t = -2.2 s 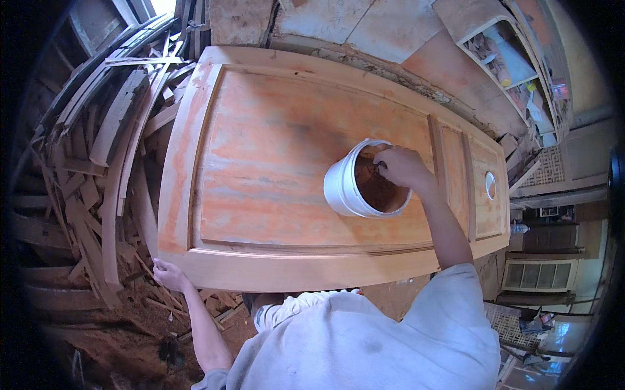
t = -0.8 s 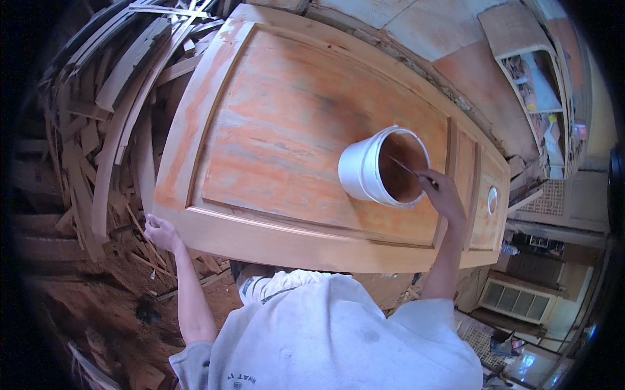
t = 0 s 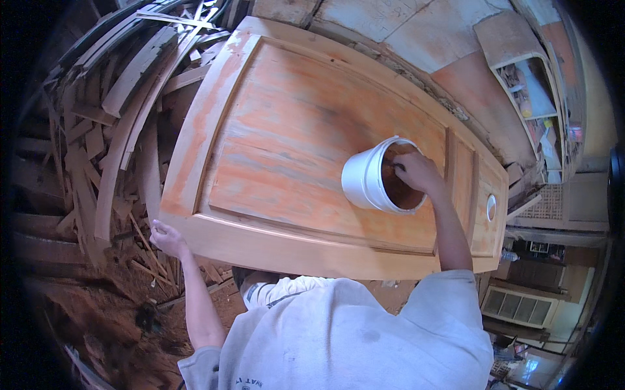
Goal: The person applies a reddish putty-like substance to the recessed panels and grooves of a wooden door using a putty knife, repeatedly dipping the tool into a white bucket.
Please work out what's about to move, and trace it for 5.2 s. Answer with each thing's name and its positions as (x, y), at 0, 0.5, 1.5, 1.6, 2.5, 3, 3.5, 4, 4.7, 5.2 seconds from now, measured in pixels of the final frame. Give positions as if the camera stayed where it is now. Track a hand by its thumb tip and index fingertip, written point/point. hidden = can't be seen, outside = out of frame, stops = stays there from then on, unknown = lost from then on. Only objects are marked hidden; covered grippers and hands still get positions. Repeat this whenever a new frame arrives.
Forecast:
putty knife with dark handle: (398, 166) (425, 186) (358, 217) (343, 220) (224, 187) (233, 179) (221, 171) (214, 181) stops
left hand: (154, 221)/(155, 225) (154, 220)/(156, 225) (156, 218)/(159, 222) (155, 219)/(159, 223) (161, 220)/(164, 223) (161, 219)/(165, 223) (162, 215)/(165, 220) stops
right hand: (399, 167)/(398, 163) (433, 193)/(430, 200) (355, 220)/(356, 194) (340, 220)/(338, 195) (228, 187)/(222, 178) (232, 181)/(228, 174) (222, 172)/(222, 169) (212, 181)/(218, 177) (211, 173)/(212, 159) (211, 172)/(221, 164)

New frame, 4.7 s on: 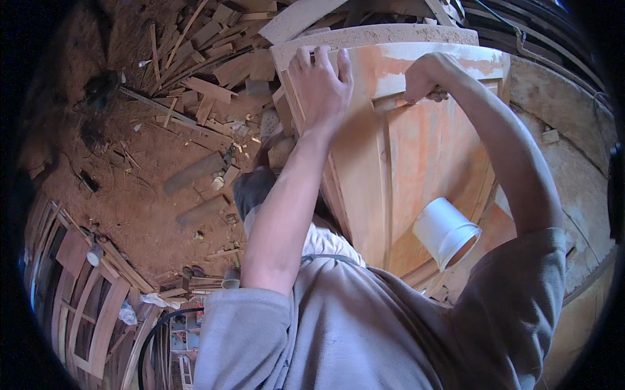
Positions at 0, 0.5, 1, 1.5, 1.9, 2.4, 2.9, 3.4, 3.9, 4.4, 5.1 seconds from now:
putty knife with dark handle: (410, 101) (407, 101) (411, 103) (406, 104) (440, 126) (433, 111) (422, 107) (432, 115) (438, 134) (431, 109) (427, 108)
left hand: (345, 52)/(327, 50) (343, 51)/(325, 50) (343, 51)/(325, 50) (341, 50)/(324, 47) (338, 54)/(321, 51) (331, 51)/(316, 52) stops
right hand: (415, 99)/(433, 99) (417, 99)/(423, 105) (419, 107)/(416, 114) (404, 98)/(424, 104) (437, 129)/(435, 130) (427, 116)/(433, 96) (419, 110)/(425, 93) (429, 113)/(428, 98) (441, 117)/(436, 115) (425, 109)/(429, 99) (429, 121)/(432, 104)

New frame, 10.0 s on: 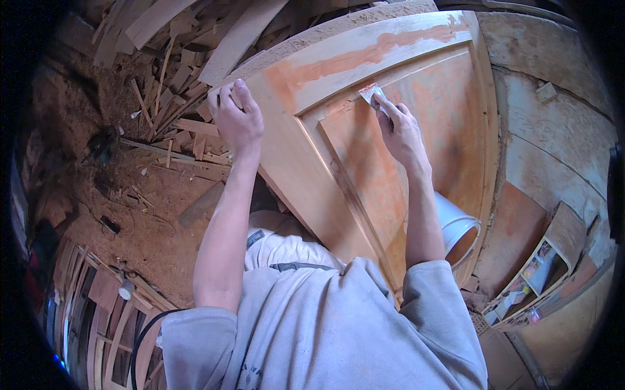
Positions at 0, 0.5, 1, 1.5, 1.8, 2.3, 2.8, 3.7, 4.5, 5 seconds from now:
putty knife with dark handle: (377, 102) (378, 103) (396, 122) (386, 106) (384, 102) (379, 100) (373, 101) (412, 103) (383, 51) (382, 53)
right hand: (381, 116)/(377, 97) (382, 115)/(377, 97) (391, 108)/(386, 108) (383, 104)/(389, 97) (379, 108)/(384, 92) (372, 102)/(380, 88) (367, 104)/(374, 88) (416, 103)/(413, 88) (381, 72)/(380, 75) (379, 75)/(381, 79)

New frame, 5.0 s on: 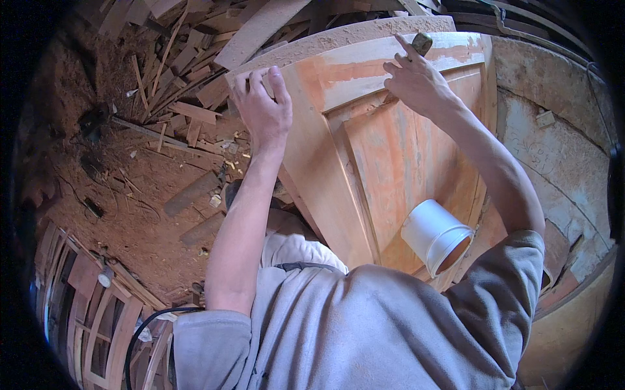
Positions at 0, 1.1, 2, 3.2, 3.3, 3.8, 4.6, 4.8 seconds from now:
putty knife with dark handle: (406, 64) (408, 62) (470, 117) (421, 136) (420, 131) (417, 140) (427, 126) (419, 117)
left hand: (275, 69)/(266, 74) (276, 68)/(266, 74) (278, 71)/(266, 74) (261, 69)/(249, 75) (260, 70)/(249, 76) (256, 75)/(247, 79) (243, 86)/(238, 89) (247, 85)/(240, 88)
right hand: (401, 85)/(401, 88) (397, 78)/(396, 81) (471, 106)/(468, 101) (418, 136)/(424, 126) (417, 133)/(424, 122) (424, 124)/(423, 116) (438, 120)/(426, 114) (416, 119)/(421, 108)

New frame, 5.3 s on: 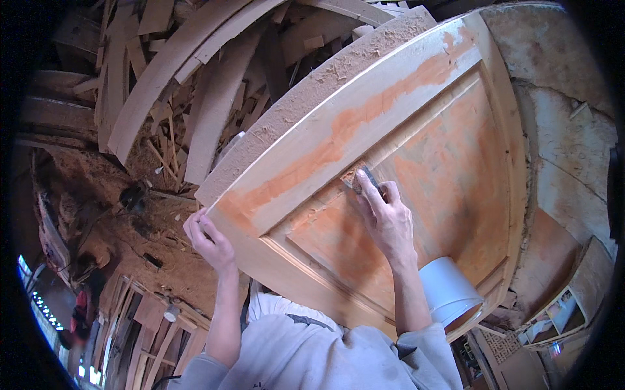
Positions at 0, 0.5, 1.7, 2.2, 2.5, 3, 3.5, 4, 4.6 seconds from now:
putty knife with dark handle: (366, 183) (369, 179) (384, 189) (380, 184) (383, 178) (377, 174) (410, 189) (381, 180) (405, 199)
left hand: (202, 218)/(204, 212) (205, 215)/(204, 209) (210, 207)/(209, 204) stops
right hand: (363, 200)/(361, 175) (368, 200)/(361, 172) (380, 196)/(388, 181) (380, 187)/(384, 173) (390, 195)/(386, 170) (381, 194)/(371, 169) (403, 176)/(394, 167) (381, 184)/(382, 164) (399, 193)/(401, 165)

